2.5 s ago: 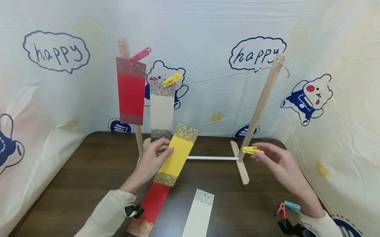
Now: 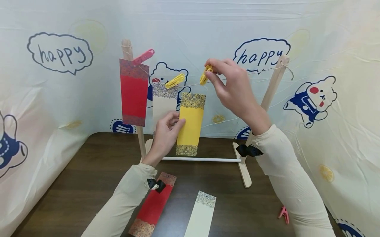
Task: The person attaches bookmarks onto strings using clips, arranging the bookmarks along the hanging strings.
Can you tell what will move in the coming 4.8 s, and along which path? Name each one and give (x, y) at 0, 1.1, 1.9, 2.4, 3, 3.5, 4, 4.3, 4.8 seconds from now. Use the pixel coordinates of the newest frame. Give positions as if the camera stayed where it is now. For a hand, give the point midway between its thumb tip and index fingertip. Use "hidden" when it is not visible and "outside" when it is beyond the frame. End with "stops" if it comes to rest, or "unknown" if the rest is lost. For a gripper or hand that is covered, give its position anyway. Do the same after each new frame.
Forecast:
yellow clothespin: (206, 75) (196, 88) stops
left hand: (180, 118) (182, 117) (179, 127) (172, 139) (166, 150) (160, 158) (156, 170) (155, 175) (156, 179)
right hand: (200, 70) (188, 83) (193, 82) (205, 89) (216, 102) (218, 115) (221, 137) (222, 150) (227, 168)

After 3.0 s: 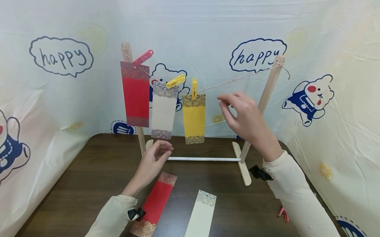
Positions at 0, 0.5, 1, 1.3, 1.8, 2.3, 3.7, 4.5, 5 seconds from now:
blue clothespin: (295, 207) (295, 207) (295, 207) (295, 207) (295, 207) (295, 207) (295, 208) (293, 204) (288, 200)
left hand: (166, 150) (160, 157) (156, 169) (156, 174) (156, 178) (155, 185) (149, 204) (147, 195) (151, 194)
right hand: (214, 102) (215, 115) (219, 137) (221, 149) (226, 167) (250, 179) (295, 202) (288, 200) (287, 201)

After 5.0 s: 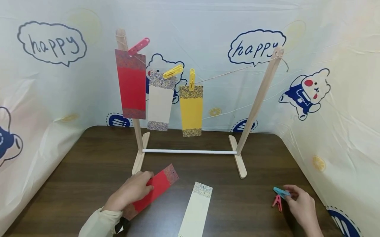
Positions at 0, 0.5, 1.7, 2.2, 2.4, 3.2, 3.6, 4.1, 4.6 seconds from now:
red bookmark: (151, 191) (155, 178) (163, 176) (168, 176) (169, 176) (182, 167) (189, 159) (195, 149) (201, 142)
blue clothespin: (282, 192) (283, 189) (279, 181) (275, 181) (272, 177) (276, 159) (273, 154) (271, 138) (267, 124)
left hand: (148, 186) (152, 175) (159, 173) (162, 174) (163, 175) (176, 167) (183, 159) (188, 149) (192, 142)
right hand: (281, 193) (282, 188) (278, 177) (276, 176) (273, 175) (274, 164) (271, 154) (268, 139) (266, 124)

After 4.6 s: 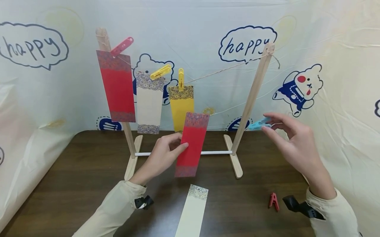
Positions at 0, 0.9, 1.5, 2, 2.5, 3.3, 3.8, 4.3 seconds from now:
red bookmark: (192, 145) (200, 133) (208, 126) (214, 117) (215, 113) stops
blue clothespin: (259, 124) (247, 107) (241, 94) (230, 78) (220, 64) (213, 74) stops
left hand: (184, 144) (191, 132) (199, 126) (205, 117) (206, 114) stops
right hand: (259, 124) (244, 108) (236, 92) (225, 74) (213, 57) (205, 69) stops

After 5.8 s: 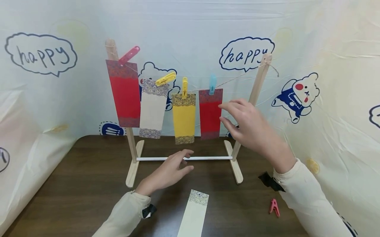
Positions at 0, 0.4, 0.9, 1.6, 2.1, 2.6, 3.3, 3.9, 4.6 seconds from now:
cream bookmark: (193, 220) (193, 220) (193, 220) (193, 220) (193, 221) (193, 222) (187, 215) (181, 207) (176, 210)
left hand: (188, 161) (182, 168) (177, 175) (184, 192) (187, 203) (193, 214) (186, 197) (172, 205) (168, 205)
right hand: (214, 115) (221, 134) (229, 158) (257, 178) (263, 186) (265, 186) (266, 188) (263, 192) (269, 198)

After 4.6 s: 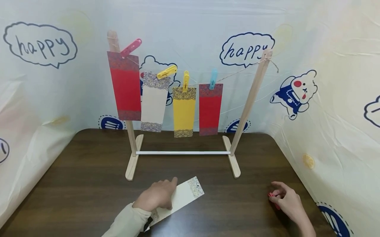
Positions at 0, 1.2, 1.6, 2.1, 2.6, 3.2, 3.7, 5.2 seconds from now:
cream bookmark: (175, 202) (186, 191) (188, 189) (188, 188) (188, 184) (194, 176) (196, 169) (194, 170)
pink clothespin: (274, 198) (280, 184) (277, 180) (275, 178) (274, 177) (272, 171) (268, 170) (237, 192)
left hand: (167, 198) (179, 185) (181, 183) (181, 182) (180, 179) (184, 174) (186, 168) (183, 169)
right hand: (265, 191) (276, 178) (271, 179) (270, 179) (270, 179) (269, 174) (269, 166) (229, 192)

